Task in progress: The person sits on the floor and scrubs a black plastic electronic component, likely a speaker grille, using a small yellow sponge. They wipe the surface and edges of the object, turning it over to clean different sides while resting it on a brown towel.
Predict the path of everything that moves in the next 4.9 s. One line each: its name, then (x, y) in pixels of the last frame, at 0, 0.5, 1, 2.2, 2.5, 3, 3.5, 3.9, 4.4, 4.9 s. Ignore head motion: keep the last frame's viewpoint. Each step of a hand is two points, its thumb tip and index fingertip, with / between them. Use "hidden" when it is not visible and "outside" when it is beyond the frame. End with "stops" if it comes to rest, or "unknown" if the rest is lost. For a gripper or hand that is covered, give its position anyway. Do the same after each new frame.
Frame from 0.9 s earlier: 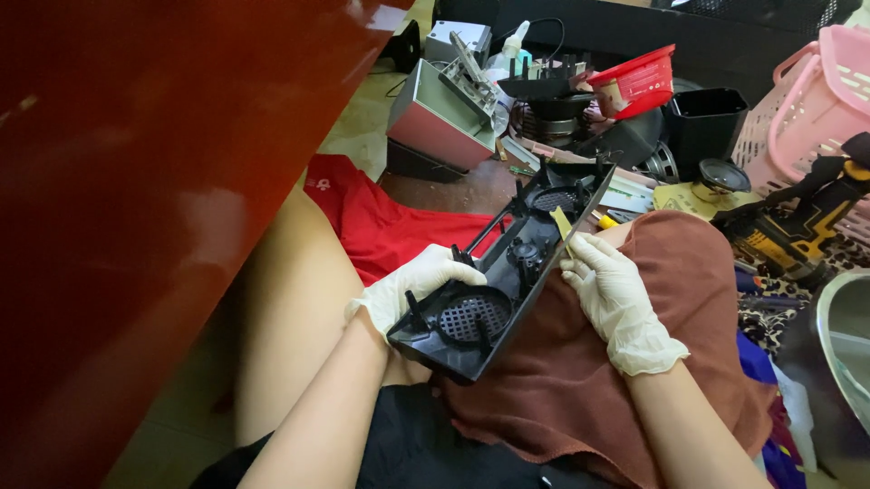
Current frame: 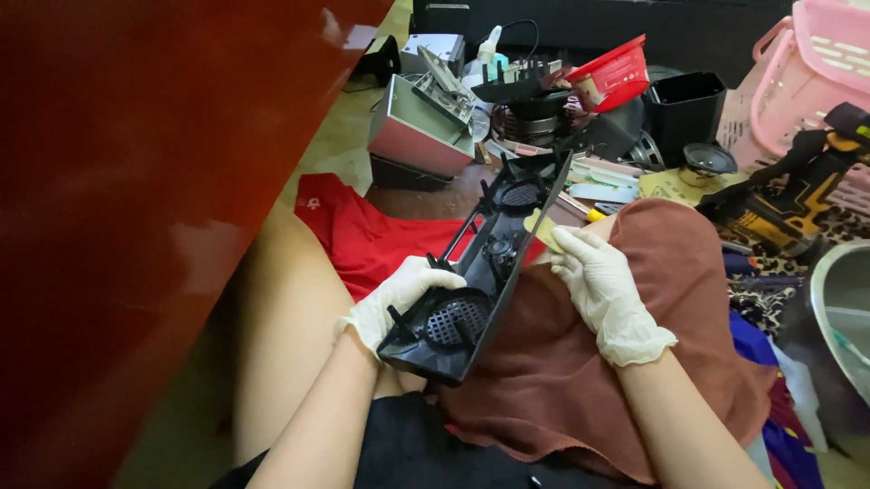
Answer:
black plastic speaker grille housing: (487, 266) (489, 264) (491, 263) (491, 264) (494, 266) (495, 266) (494, 266) (494, 265) (508, 261) (509, 258)
left hand: (465, 289)/(463, 279) (470, 289)/(467, 280) (470, 292)/(469, 280) (467, 292)/(468, 279) (467, 295)/(469, 281) (466, 292)/(467, 281) (465, 292)/(464, 282) (464, 291)/(465, 279) (479, 281)/(479, 272) (485, 277)/(483, 267)
right hand: (552, 231)/(560, 229) (547, 230)/(554, 228) (540, 236)/(543, 234) (541, 232)/(545, 233) (551, 227)/(555, 229) (549, 228)/(553, 231) (542, 232)/(544, 240) (544, 229)/(546, 237) (554, 225)/(559, 234) (561, 221)/(566, 230)

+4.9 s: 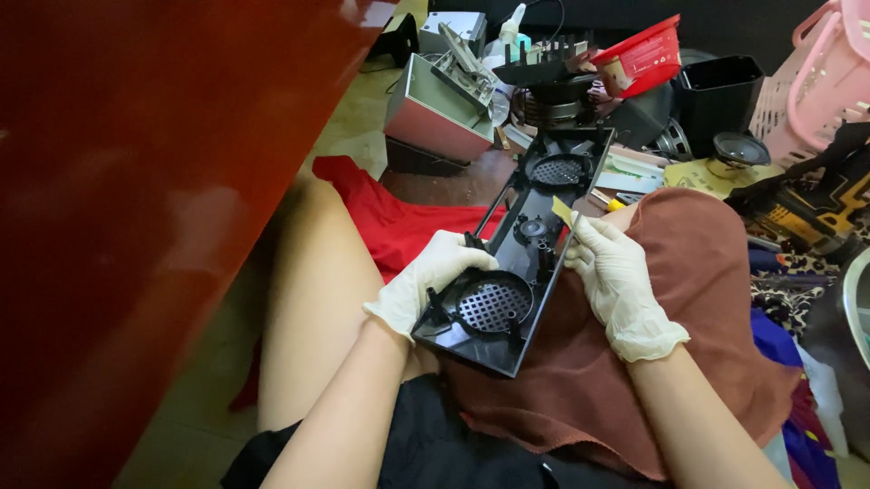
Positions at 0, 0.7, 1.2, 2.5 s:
black plastic speaker grille housing: (521, 249) (523, 231) (521, 239) (519, 254)
right hand: (576, 212)/(581, 221) (558, 215)/(566, 223) (548, 233)/(549, 231) (596, 187)/(557, 201)

